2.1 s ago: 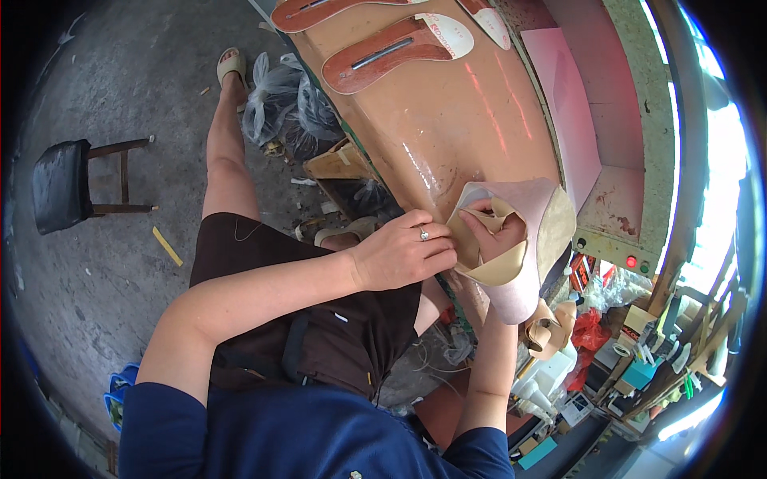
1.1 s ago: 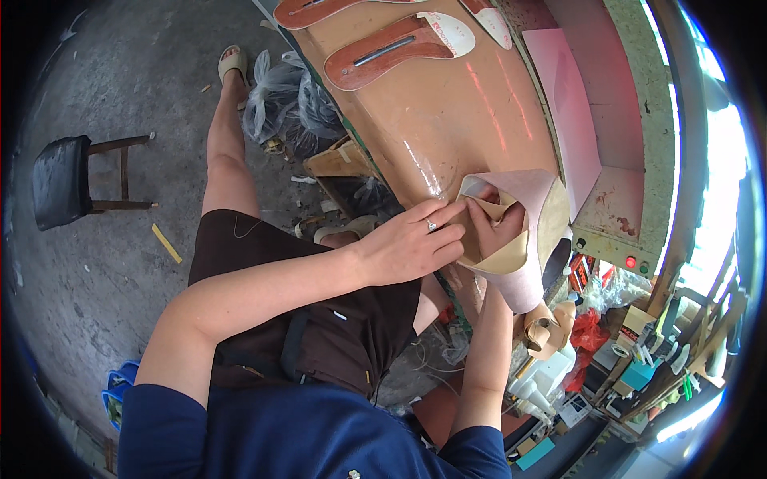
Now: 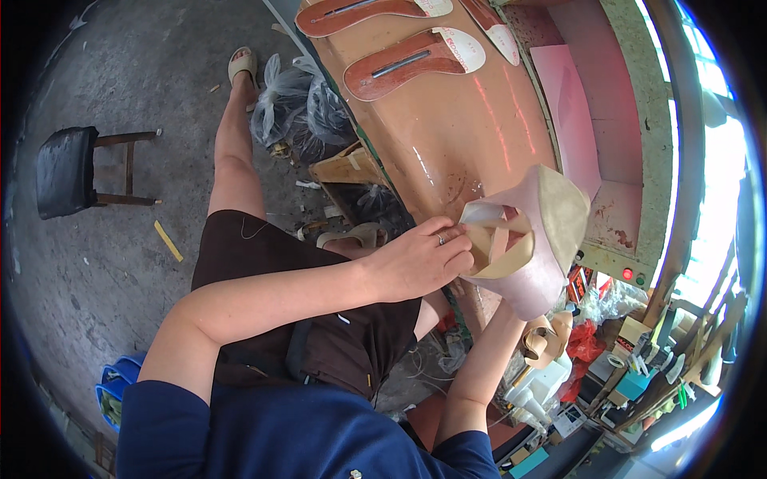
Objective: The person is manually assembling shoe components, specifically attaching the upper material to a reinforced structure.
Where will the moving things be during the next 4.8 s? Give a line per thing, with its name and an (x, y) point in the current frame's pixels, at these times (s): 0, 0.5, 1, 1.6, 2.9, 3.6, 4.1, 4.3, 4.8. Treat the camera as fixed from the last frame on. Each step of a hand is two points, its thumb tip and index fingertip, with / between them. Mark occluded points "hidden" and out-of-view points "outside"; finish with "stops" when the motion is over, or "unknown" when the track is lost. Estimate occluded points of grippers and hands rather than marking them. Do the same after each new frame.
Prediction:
pink shoe upper with beige lining: (533, 243) (525, 232) (522, 232) (527, 276) (414, 368) (499, 268) (523, 234) (500, 226) (490, 231)
left hand: (449, 271)/(455, 260) (448, 272)/(455, 259) (453, 263)/(457, 253) (461, 260)/(486, 237) (435, 321)/(433, 311) (499, 200)/(501, 206) (448, 241)/(466, 224) (424, 237)/(437, 220) (424, 247)/(445, 221)
right hand: (497, 230)/(515, 210) (472, 217)/(494, 201) (473, 216)/(498, 201) (496, 250)/(503, 232) (438, 366)/(445, 355) (555, 313)/(567, 278) (540, 267)/(552, 248) (489, 266)/(535, 254) (468, 254)/(481, 250)

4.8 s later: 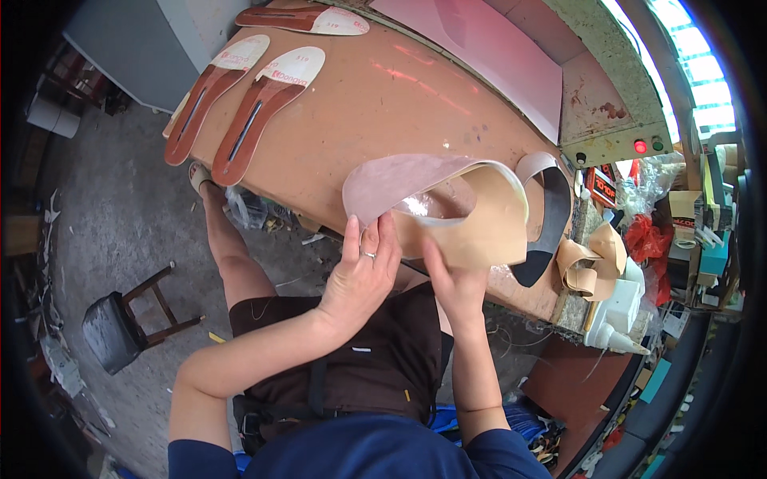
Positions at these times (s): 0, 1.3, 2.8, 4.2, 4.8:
pink shoe upper with beige lining: (437, 206) (424, 208) (432, 191) (408, 198) (358, 265)
left hand: (381, 259)/(384, 225) (401, 281)/(413, 241) (419, 267)/(432, 233) (385, 220)/(369, 193) (376, 263)/(373, 218)
right hand: (426, 242)/(439, 231) (453, 240)/(465, 226) (447, 273)/(448, 236) (409, 188)/(415, 181) (411, 269)/(425, 247)

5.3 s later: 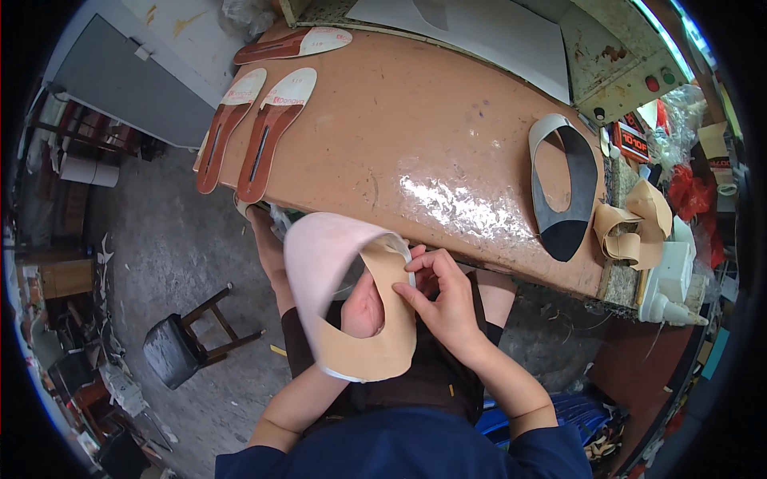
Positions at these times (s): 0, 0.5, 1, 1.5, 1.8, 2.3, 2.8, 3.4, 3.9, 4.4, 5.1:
pink shoe upper with beige lining: (348, 297) (461, 309) (465, 312) (442, 295) (435, 307) (426, 214) (442, 208) (433, 217) (442, 219) (382, 270) (354, 270)
left hand: (370, 268)/(404, 245) (421, 293)/(415, 264) (439, 286)/(434, 281) (399, 277)/(408, 279) (388, 287)/(399, 290) (419, 257)/(414, 245) (423, 254)/(408, 218) (419, 230)/(399, 203) (422, 239)/(418, 223) (379, 234)/(381, 223) (370, 228)/(364, 223)
right hand: (401, 289)/(414, 271) (426, 294)/(420, 278) (458, 279)/(444, 265) (456, 279)/(432, 277) (421, 299)/(416, 298) (445, 185)/(465, 182) (444, 207)/(452, 203) (418, 176)/(426, 191) (440, 214)/(448, 221) (435, 230)/(432, 218) (390, 240)/(383, 218)

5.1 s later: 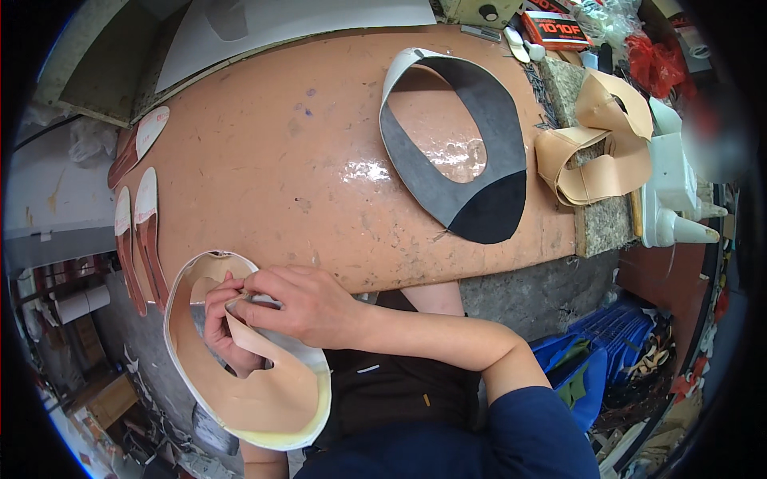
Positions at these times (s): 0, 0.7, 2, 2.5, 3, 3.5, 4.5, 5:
pink shoe upper with beige lining: (246, 359) (246, 361) (231, 352) (261, 348) (248, 346) (244, 336) (319, 184) (316, 182)
left hand: (255, 303)/(246, 301) (257, 310)/(254, 299) (219, 338)/(232, 296) (261, 321)/(251, 261) (235, 313)/(241, 273) (275, 326)/(245, 270) (310, 247)/(265, 209) (298, 233)/(265, 205)
right hand: (262, 320)/(239, 308) (250, 324)/(240, 310) (296, 342)/(292, 334) (294, 323)/(280, 311) (296, 325)/(263, 304) (317, 315)/(282, 296) (348, 199)/(326, 160) (341, 206)/(298, 177)

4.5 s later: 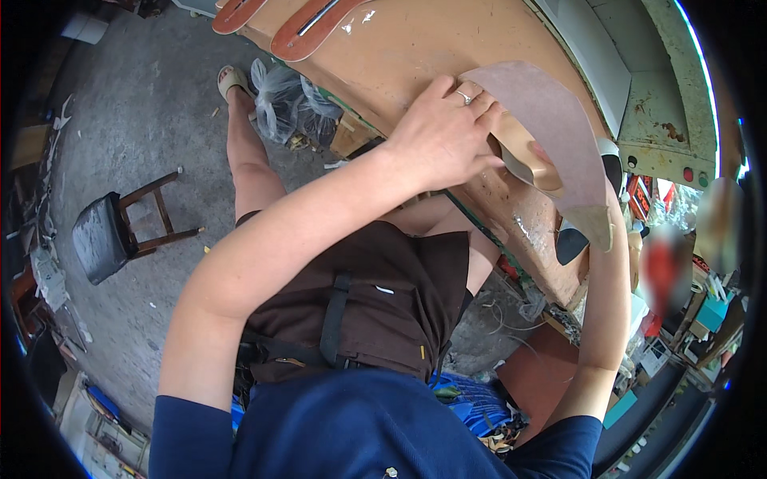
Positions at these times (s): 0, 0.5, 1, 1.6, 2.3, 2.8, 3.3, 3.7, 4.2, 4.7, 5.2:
pink shoe upper with beige lining: (545, 144) (554, 144) (554, 142) (544, 147) (552, 154) (544, 158) (547, 169) (547, 167) (546, 167) (496, 195) (456, 241)
left hand: (496, 162)/(491, 107) (498, 147)/(492, 105) (493, 136)/(499, 102) (479, 141)/(488, 110) (471, 186)/(492, 141) (474, 188)/(492, 134) (480, 189)/(496, 129) (481, 189)/(495, 130) (480, 189)/(500, 131) (425, 232)/(469, 195) (416, 223)/(446, 198)
right hand: (541, 166)/(542, 133) (534, 164)/(534, 123) (535, 156)/(528, 124) (515, 160)/(515, 129) (525, 142)/(519, 114) (524, 143)/(515, 125) (528, 145)/(515, 138) (522, 162)/(520, 147) (507, 168)/(516, 145) (501, 211)/(521, 189) (468, 156)/(489, 150)

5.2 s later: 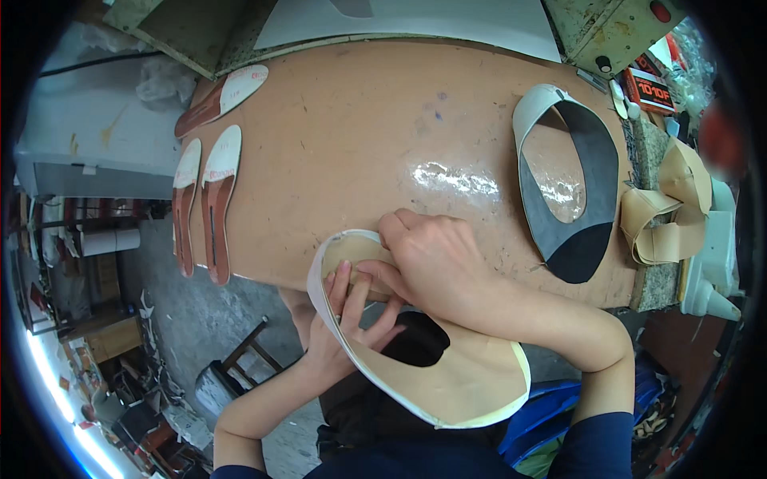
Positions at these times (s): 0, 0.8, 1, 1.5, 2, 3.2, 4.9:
pink shoe upper with beige lining: (419, 341) (421, 340) (483, 300) (453, 396) (469, 302) (507, 220) (510, 221)
left hand: (395, 328)/(399, 301) (384, 325)/(382, 303) (352, 347)/(332, 316) (371, 399)/(389, 357) (387, 317)/(366, 283) (441, 266)/(435, 228) (439, 253)/(432, 220)
right hand: (376, 268)/(398, 243) (372, 249)/(386, 235) (373, 312)/(378, 303) (405, 414)/(376, 391) (426, 345)/(388, 291) (478, 214)/(460, 173) (503, 227)/(482, 201)

